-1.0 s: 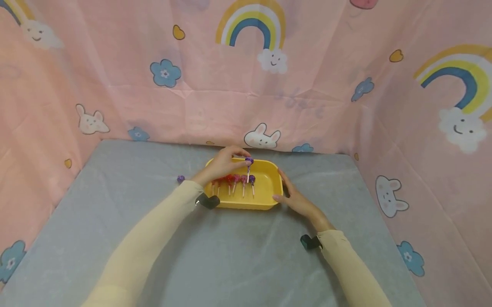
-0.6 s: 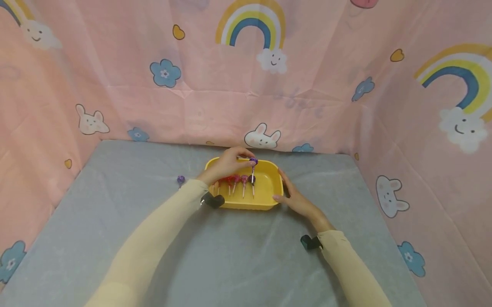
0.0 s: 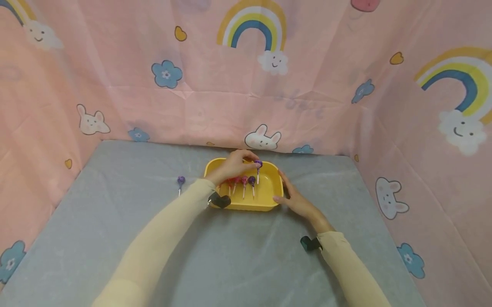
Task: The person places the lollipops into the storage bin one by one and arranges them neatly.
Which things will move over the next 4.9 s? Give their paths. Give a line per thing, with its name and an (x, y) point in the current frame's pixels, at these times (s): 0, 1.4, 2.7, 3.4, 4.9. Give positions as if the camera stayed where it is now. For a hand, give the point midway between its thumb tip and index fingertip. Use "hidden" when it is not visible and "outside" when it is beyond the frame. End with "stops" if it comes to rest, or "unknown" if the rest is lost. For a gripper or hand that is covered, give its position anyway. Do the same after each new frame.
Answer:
purple lollipop: (259, 166) (265, 175) (261, 179) stops
left hand: (266, 163) (273, 172) (269, 177) stops

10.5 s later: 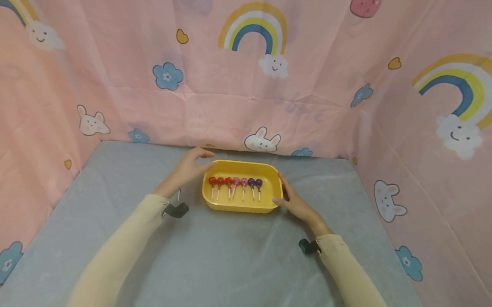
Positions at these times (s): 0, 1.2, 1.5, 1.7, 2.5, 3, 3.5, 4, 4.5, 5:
purple lollipop: (179, 194) (179, 194) (181, 182) (181, 182) (183, 182) (183, 181) (184, 178) (192, 170) (207, 165) (218, 163)
left hand: (222, 160) (193, 178) (192, 179) (192, 180) (192, 181) (192, 181) (192, 177) (200, 169) (214, 164) (226, 163)

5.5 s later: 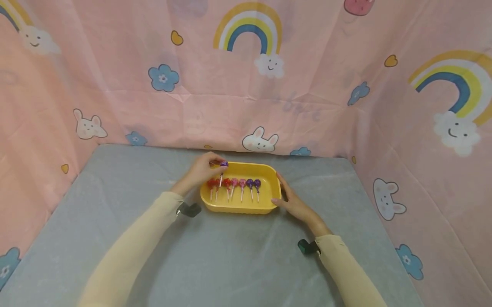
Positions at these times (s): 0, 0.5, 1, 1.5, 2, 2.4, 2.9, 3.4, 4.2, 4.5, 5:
purple lollipop: (224, 166) (235, 167) (245, 168) (256, 171) (261, 172) (263, 173) (266, 174) (267, 175) (268, 180) stops
left hand: (234, 165) (245, 166) (256, 167) (266, 169) (271, 170) (273, 172) (275, 173) (275, 174) (277, 179) stops

